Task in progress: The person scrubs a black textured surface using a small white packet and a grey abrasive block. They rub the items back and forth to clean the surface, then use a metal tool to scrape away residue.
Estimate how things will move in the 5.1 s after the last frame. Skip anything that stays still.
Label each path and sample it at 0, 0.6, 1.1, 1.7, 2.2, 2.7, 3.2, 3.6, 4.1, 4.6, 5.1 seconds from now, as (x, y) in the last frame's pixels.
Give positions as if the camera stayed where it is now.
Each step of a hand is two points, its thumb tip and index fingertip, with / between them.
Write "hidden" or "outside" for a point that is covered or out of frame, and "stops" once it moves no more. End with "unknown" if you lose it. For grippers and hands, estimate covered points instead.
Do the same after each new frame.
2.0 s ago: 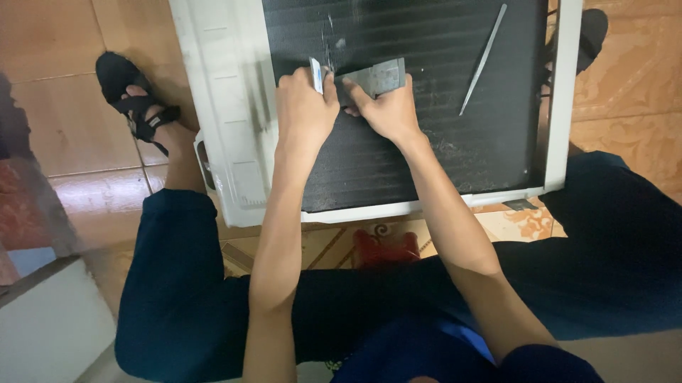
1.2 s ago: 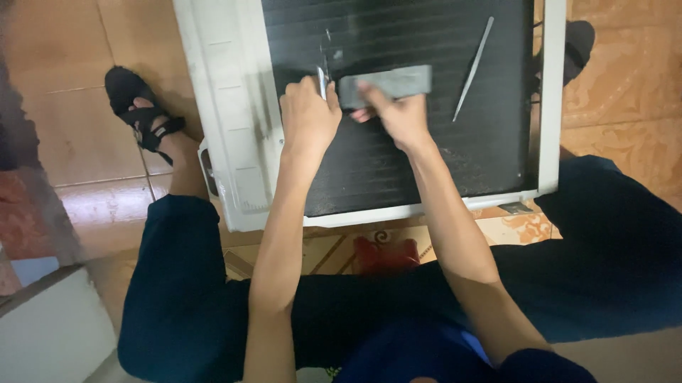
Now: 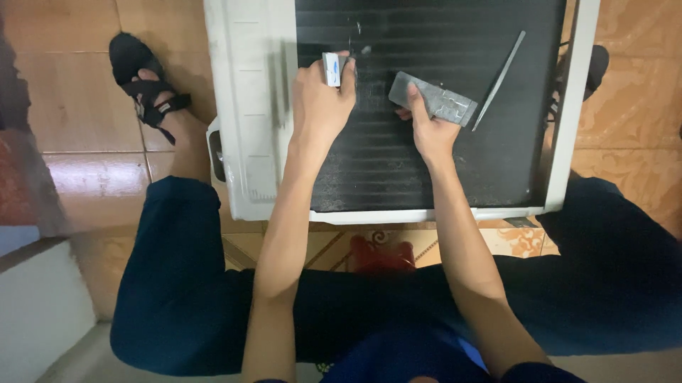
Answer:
flat metal blade with white and blue label: (336, 69) (333, 63) (334, 60) (335, 61) (334, 62) (338, 54) (347, 36) (353, 41) (349, 76) (329, 69) (321, 65)
left hand: (347, 64)/(347, 61) (349, 57)/(348, 47) (349, 54)/(348, 43) (347, 55)/(348, 45) (347, 54)/(346, 44) (348, 51)/(347, 44) (350, 43)/(345, 47) (352, 54)/(345, 58) (349, 82)/(343, 87) (346, 61)/(346, 55) (338, 61)/(338, 50)
right hand: (412, 90)/(411, 93) (406, 95)/(411, 101) (403, 99)/(406, 102) (402, 101)/(404, 102) (400, 101)/(402, 100) (398, 104)/(402, 101) (400, 103)/(403, 104) (401, 101)/(402, 103) (401, 100)/(404, 99) (402, 99)/(405, 103) (407, 97)/(410, 99)

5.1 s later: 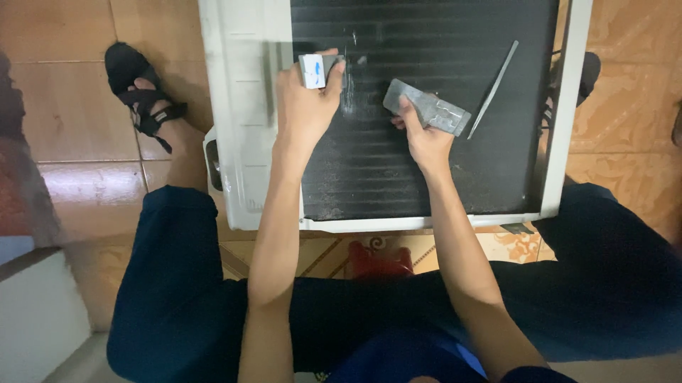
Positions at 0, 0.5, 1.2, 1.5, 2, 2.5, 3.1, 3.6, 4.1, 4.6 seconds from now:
flat metal blade with white and blue label: (320, 70) (325, 72) (332, 79) stops
flat grey metal blade: (426, 107) (425, 105) (421, 100) (394, 76) (386, 75) (382, 78) (385, 77) (385, 77) (389, 70) (368, 61)
left hand: (337, 67)/(336, 56) (342, 70)/(341, 60) (344, 79)/(344, 76) (340, 77)/(338, 76) (339, 75)/(330, 81) (341, 75)/(330, 80) (340, 76)/(333, 76) (341, 73)/(331, 77) (339, 80)/(340, 76) (339, 81)/(336, 79)
right hand: (404, 102)/(407, 104) (403, 103)/(409, 102) (402, 99)/(400, 109) (369, 78)/(370, 108) (365, 78)/(371, 111) (363, 78)/(381, 113) (367, 81)/(366, 111) (365, 79)/(367, 108) (369, 69)/(367, 89) (357, 74)/(357, 73)

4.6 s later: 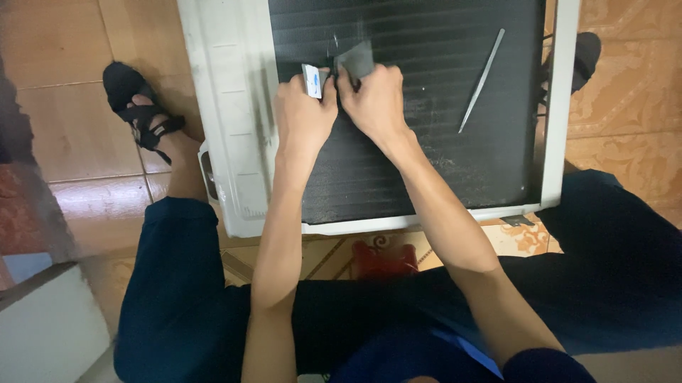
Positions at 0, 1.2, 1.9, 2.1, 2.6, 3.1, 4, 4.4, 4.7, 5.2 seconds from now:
flat grey metal blade: (354, 61) (401, 64) (372, 63) (369, 63) (337, 59) (356, 72) (367, 80) (367, 80) (369, 81) (372, 87)
right hand: (344, 75)/(344, 73) (382, 67)/(380, 71) (351, 63)/(353, 79) (349, 63)/(352, 75) (334, 73)/(340, 75) (343, 85)/(343, 91) (348, 86)/(347, 86) (349, 85)/(347, 86) (351, 85)/(355, 89) (354, 94)/(355, 95)

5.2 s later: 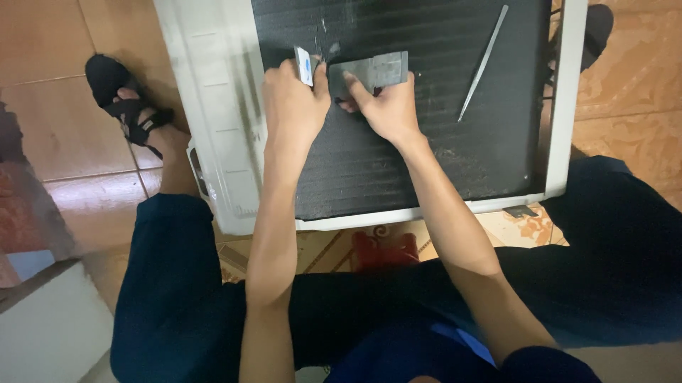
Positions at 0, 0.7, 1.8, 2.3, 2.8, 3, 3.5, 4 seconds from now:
flat grey metal blade: (369, 72) (365, 72) (372, 66) (410, 68) (404, 71) (400, 72) (373, 56) (359, 55)
right hand: (349, 80)/(351, 81) (346, 79)/(354, 80) (353, 73)/(347, 78) (389, 66)/(387, 69) (381, 70)/(379, 68) (378, 74)/(377, 74) (349, 56)/(352, 60) (341, 56)/(344, 62)

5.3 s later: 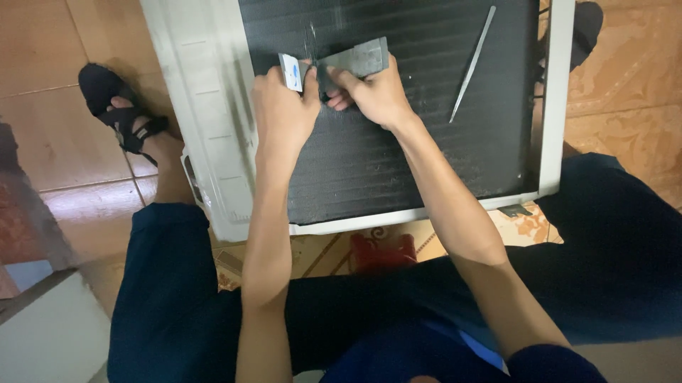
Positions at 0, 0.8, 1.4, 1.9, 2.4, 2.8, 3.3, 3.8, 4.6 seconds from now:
flat metal blade with white and blue label: (295, 72) (298, 73) (302, 71) (308, 67) (308, 70) (309, 70) (309, 68) (307, 70) (301, 71)
flat grey metal blade: (353, 63) (358, 69) (337, 61) (374, 100) (364, 99) (343, 91) (353, 91) (359, 93) (367, 91)
right hand: (332, 71)/(333, 78) (340, 73)/(340, 79) (326, 74)/(333, 75) (353, 102)/(359, 103) (347, 105)/(353, 108) (334, 104)/(343, 115) (336, 99)/(340, 112) (338, 93)/(343, 104) (347, 87)/(351, 102)

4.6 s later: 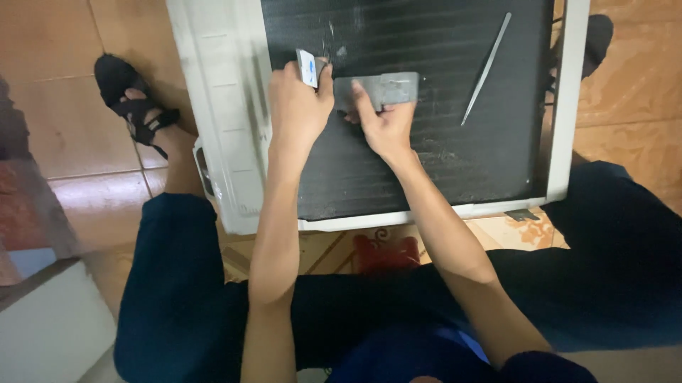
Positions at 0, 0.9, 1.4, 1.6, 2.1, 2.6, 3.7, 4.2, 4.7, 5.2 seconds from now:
flat metal blade with white and blue label: (311, 68) (315, 83) (313, 82) (315, 82) (318, 81) (329, 81) (339, 92) (281, 65) (308, 72) (265, 65)
flat grey metal blade: (376, 90) (418, 81) (415, 81) (414, 80) (411, 82) (407, 86) (407, 88) (408, 85) (414, 81) (416, 80)
left hand: (325, 71)/(320, 69) (328, 81)/(328, 75) (329, 72)/(328, 64) (328, 73)/(329, 62) (329, 77)/(330, 69) (333, 82)/(331, 81) (341, 92)/(339, 106) (304, 53)/(297, 31) (319, 62)/(311, 41) (273, 52)/(266, 28)
right hand: (356, 86)/(360, 101) (400, 74)/(395, 86) (396, 75)/(391, 89) (396, 73)/(391, 84) (392, 76)/(388, 88) (387, 79)/(385, 91) (385, 78)/(380, 103) (389, 79)/(387, 92) (397, 75)/(391, 82) (391, 76)/(397, 78)

